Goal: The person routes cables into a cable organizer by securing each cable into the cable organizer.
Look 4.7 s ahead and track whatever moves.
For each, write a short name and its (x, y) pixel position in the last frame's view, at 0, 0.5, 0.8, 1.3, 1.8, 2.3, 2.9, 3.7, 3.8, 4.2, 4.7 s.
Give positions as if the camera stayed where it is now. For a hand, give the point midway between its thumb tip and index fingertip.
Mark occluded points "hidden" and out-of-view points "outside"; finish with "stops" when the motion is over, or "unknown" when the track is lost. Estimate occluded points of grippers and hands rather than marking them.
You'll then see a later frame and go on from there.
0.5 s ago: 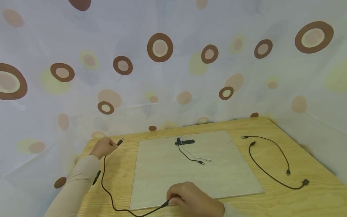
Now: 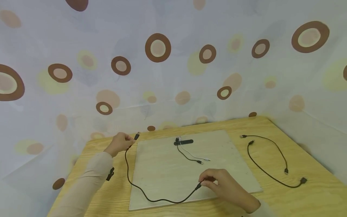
long black USB cable: (149, 200) (178, 187) (191, 184) (197, 189) (202, 193) (202, 194) (199, 193) (199, 195) (199, 195) (199, 194) (202, 190)
left hand: (141, 141) (159, 134) (169, 134) (183, 135) (186, 139) stops
right hand: (203, 180) (228, 160) (236, 151) (236, 148) (235, 148) (232, 147) (230, 147) (229, 147) (229, 148) (228, 145) (227, 139)

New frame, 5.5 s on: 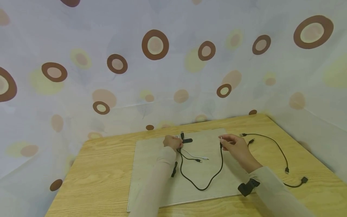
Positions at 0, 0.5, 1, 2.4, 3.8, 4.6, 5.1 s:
long black USB cable: (202, 190) (202, 188) (206, 185) (208, 181) (202, 176) stops
left hand: (185, 139) (184, 139) (185, 139) (184, 138) (187, 145) (223, 177) (232, 186)
right hand: (222, 137) (221, 136) (215, 135) (219, 140) (232, 143) (252, 133) (250, 135)

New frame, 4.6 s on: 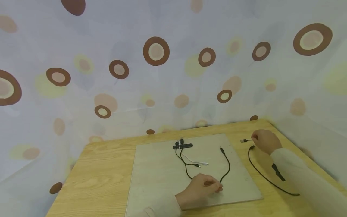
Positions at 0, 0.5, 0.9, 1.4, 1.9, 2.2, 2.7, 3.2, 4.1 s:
thin black USB cable: (247, 140) (247, 140) (244, 140) (274, 146) (276, 148) (280, 153) (245, 142) (246, 141) (290, 156)
left hand: (223, 183) (231, 192) (230, 193) (231, 195) (229, 193) stops
right hand: (253, 138) (251, 140) (246, 140) (249, 141) (248, 140) (249, 139) (250, 141) (251, 140) (268, 127)

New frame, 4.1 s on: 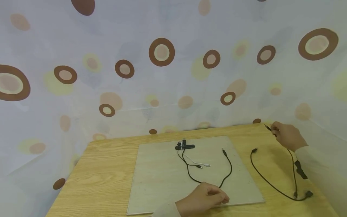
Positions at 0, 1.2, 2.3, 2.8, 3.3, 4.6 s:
thin black USB cable: (293, 160) (280, 158) (255, 166) (253, 167) (252, 168) (191, 165)
left hand: (228, 194) (226, 189) (238, 192) (236, 198) (232, 199) (171, 178)
right hand: (272, 130) (278, 119) (248, 129) (245, 130) (242, 133) (204, 138)

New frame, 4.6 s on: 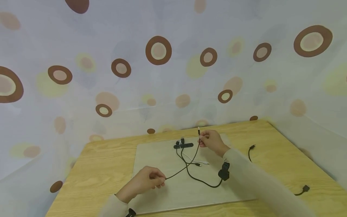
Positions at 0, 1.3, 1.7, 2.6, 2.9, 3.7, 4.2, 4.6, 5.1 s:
thin black USB cable: (190, 164) (175, 162) (175, 162) (177, 164) (177, 164) (177, 164) (178, 165) stops
left hand: (170, 177) (157, 171) (157, 172) (159, 174) (160, 174) (160, 176) (162, 174) (162, 176) (163, 184)
right hand: (202, 136) (191, 143) (191, 142) unknown

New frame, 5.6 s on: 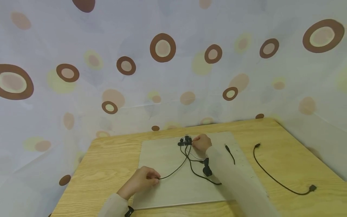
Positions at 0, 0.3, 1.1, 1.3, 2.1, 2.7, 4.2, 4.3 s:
black USB extension cable: (274, 179) (274, 179) (274, 179) (274, 179) (274, 179) (258, 162) (287, 163) (288, 162)
left hand: (165, 177) (163, 176) (172, 169) (180, 170) (203, 174) (207, 177) stops
right hand: (196, 141) (197, 140) (205, 133) (213, 130) (256, 143) (258, 146) (262, 133) (263, 130)

